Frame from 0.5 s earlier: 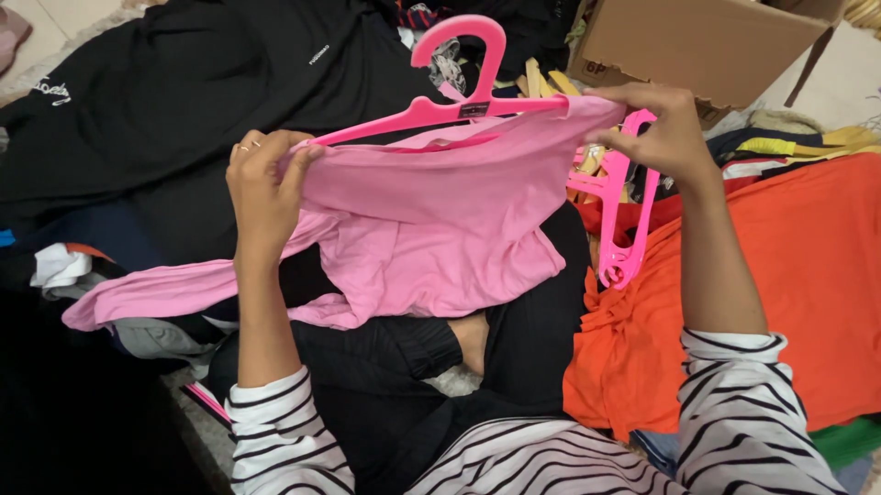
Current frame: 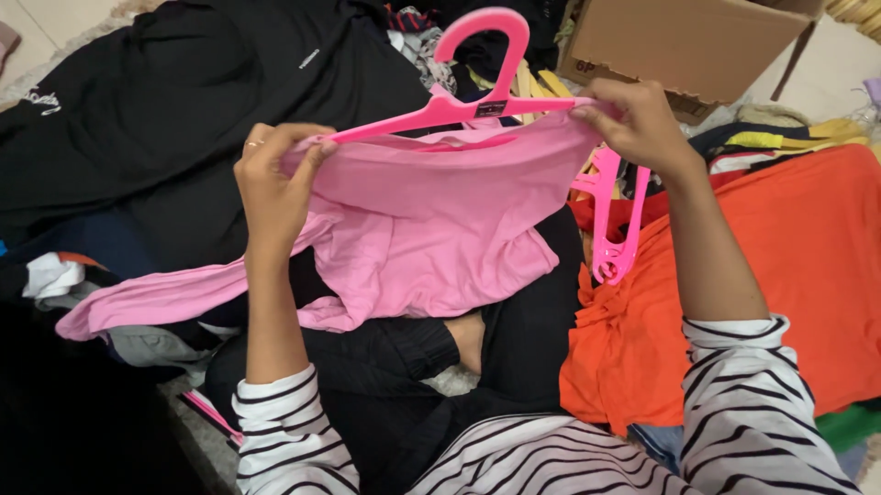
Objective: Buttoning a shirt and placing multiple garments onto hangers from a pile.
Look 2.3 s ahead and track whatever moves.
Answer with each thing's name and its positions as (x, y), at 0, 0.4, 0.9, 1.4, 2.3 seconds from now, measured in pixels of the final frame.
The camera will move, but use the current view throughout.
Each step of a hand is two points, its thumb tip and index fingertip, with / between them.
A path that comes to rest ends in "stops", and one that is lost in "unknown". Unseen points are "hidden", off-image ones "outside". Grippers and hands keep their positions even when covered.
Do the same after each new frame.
pink long-sleeve shirt: (434, 220) (468, 175) (597, 158) (674, 259) (704, 283)
pink plastic hanger with black label: (475, 106) (580, 36) (779, 87) (867, 162) outside
left hand: (332, 141)/(322, 134) (381, 195)/(328, 164) (502, 250)/(466, 203) (529, 358)/(541, 340) (579, 255)/(595, 238)
right hand: (575, 110)/(581, 117) (665, 100)/(666, 118) (793, 131)/(797, 164) outside outside

